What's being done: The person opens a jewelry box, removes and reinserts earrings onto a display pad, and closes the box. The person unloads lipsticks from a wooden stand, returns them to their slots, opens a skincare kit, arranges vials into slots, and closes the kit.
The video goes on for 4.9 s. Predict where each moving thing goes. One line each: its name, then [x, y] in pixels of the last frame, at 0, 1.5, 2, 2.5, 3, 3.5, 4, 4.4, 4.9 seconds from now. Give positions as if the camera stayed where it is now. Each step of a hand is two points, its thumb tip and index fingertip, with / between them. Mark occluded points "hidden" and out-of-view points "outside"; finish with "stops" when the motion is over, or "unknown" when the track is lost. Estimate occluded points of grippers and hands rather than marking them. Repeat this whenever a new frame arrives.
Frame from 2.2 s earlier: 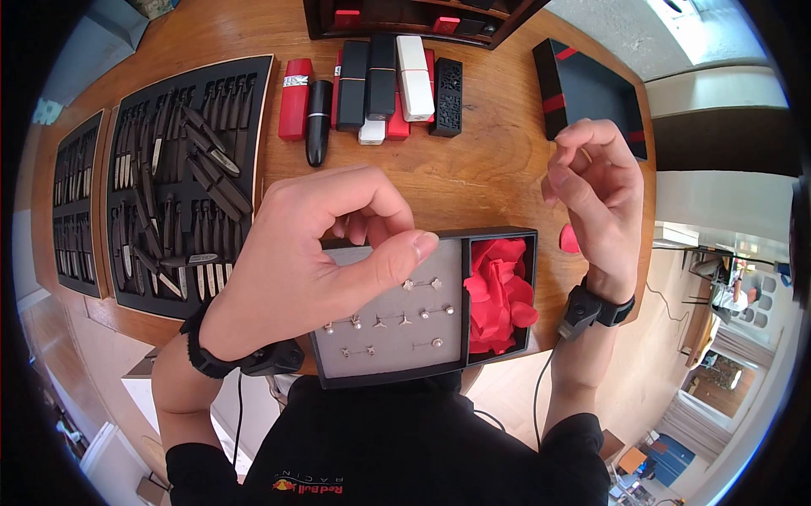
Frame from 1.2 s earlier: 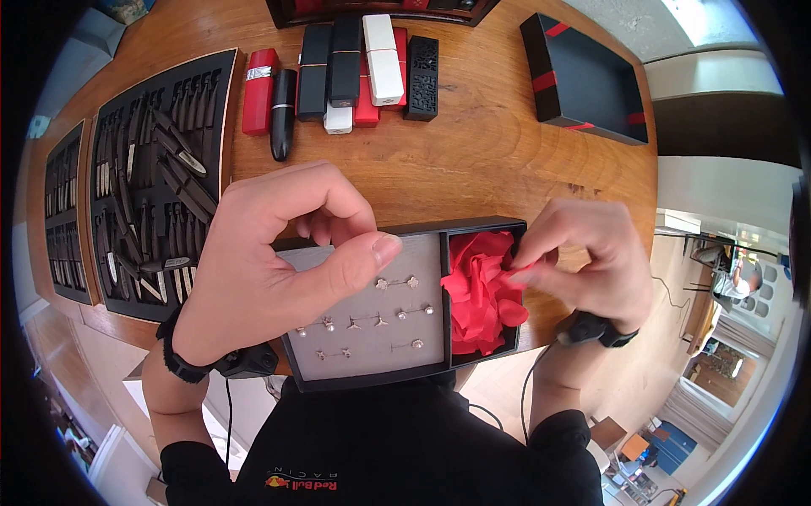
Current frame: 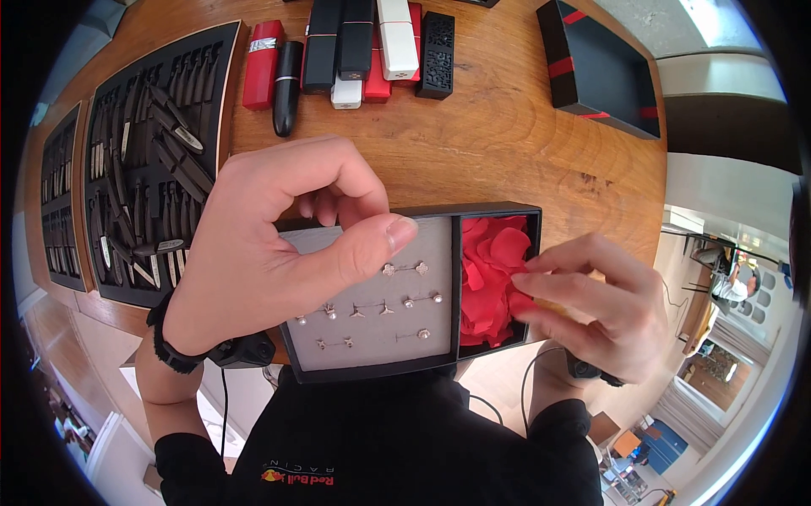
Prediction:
left hand: [391, 242]/[361, 235] [394, 257]/[370, 231] [394, 262]/[370, 234] stops
right hand: [528, 313]/[521, 284] [510, 177]/[506, 128] [525, 205]/[517, 136] [526, 207]/[520, 145] [521, 213]/[520, 148] [525, 214]/[529, 153] [526, 214]/[535, 159] [514, 209]/[539, 149] [506, 213]/[540, 149]

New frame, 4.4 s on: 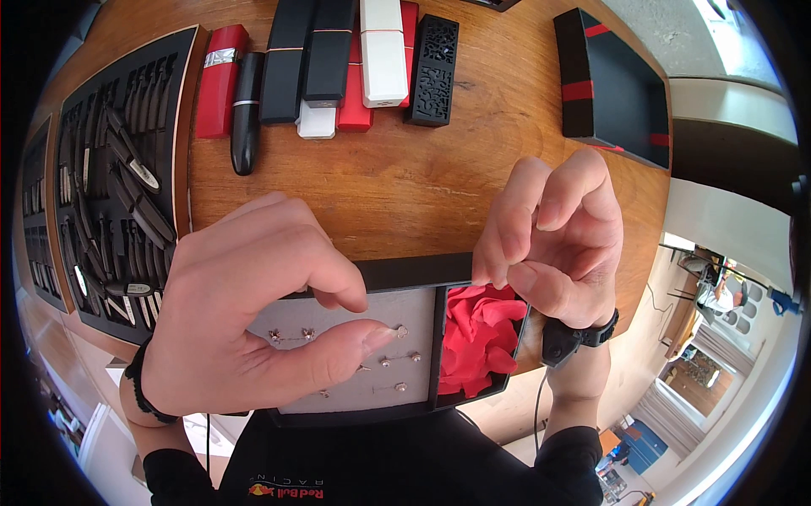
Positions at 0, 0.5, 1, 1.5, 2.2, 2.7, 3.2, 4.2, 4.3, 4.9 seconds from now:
black jewelry box base with earring pad and red petals: [399, 339] [399, 339] [399, 339] [399, 339] [399, 339] [399, 339] [399, 339] [399, 339] [390, 346] [411, 322]
right hand: [507, 273]/[548, 217] [498, 279]/[549, 216] [481, 286]/[542, 222] [488, 285]/[533, 214] [497, 288]/[532, 220] [497, 292]/[534, 221] [497, 289]/[535, 223] [509, 281]/[556, 214] [513, 279]/[558, 213] [643, 143]/[666, 113]

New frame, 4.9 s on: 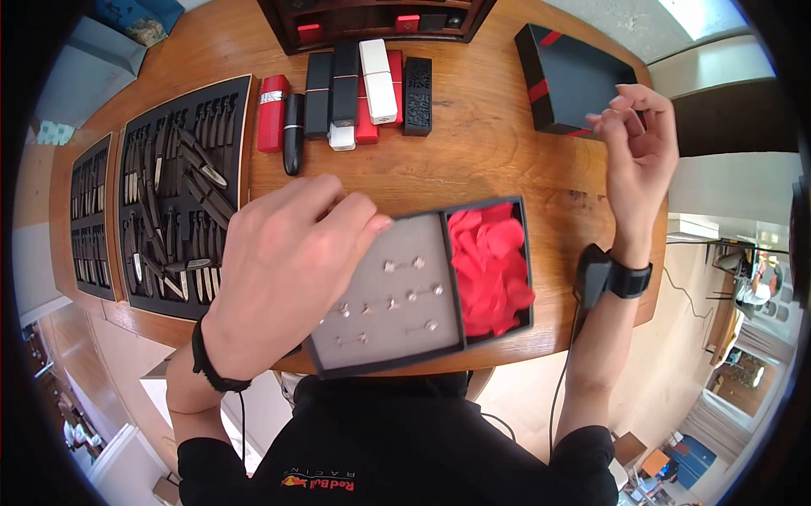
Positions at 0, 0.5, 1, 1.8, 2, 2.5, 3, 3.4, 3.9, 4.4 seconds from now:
black jewelry box base with earring pad and red petals: [421, 283] [422, 255] [356, 298] [356, 298] [356, 298] [391, 296] [417, 294] [505, 248] [558, 73] [585, 57]
black box lid with red ribbon: [574, 81] [598, 79] [646, 166] [499, 282] [441, 260] [399, 281] [419, 289] [507, 239] [564, 56] [590, 43]
left hand: [366, 227]/[354, 218] [319, 217]/[328, 193] [407, 316]/[378, 136] [400, 433]/[347, 381] [347, 388]/[240, 274] [310, 314]/[256, 213] [338, 301]/[299, 225] [438, 343]/[402, 244] [372, 351]/[356, 311] [376, 344]/[370, 319]
right hand: [599, 117]/[612, 85] [589, 132]/[597, 118] [745, 255]/[740, 196] [652, 231]/[609, 146] [582, 180]/[552, 111] [546, 215]/[544, 147] [516, 256]/[541, 192] [516, 332]/[536, 257] [547, 96]/[591, 58] outside

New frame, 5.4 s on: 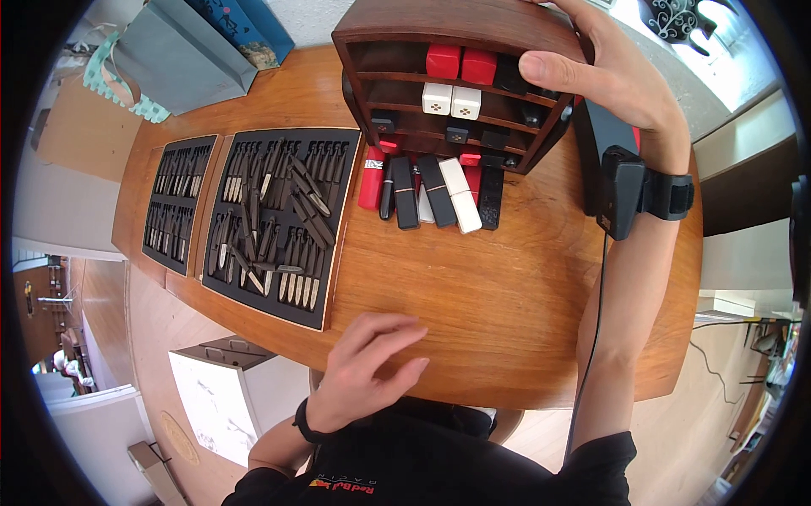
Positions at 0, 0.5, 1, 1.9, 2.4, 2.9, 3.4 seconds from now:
dark wooden lipstick stand: [463, 86] [448, 123] [457, 136] stops
red lipstick with silver band: [373, 178] [363, 220] [359, 258] [388, 159] [412, 142] [406, 145] [406, 145]
black square lipstick with gold band: [404, 192] [404, 192] [404, 192] [404, 192] [404, 192] [404, 192] [389, 257]
left hand: [419, 358]/[419, 334] [375, 274]/[374, 237] [360, 291]/[355, 270] [380, 200]/[366, 159] [375, 168]/[371, 151] [400, 283]/[384, 254] [382, 291]/[378, 259]
right hand: [505, 60]/[516, 19] [546, 146]/[528, 71] [640, 162]/[616, 98] [465, 136]/[486, 62] [488, 91]/[501, 44] [409, 112]/[430, 61] [425, 108]/[436, 65]

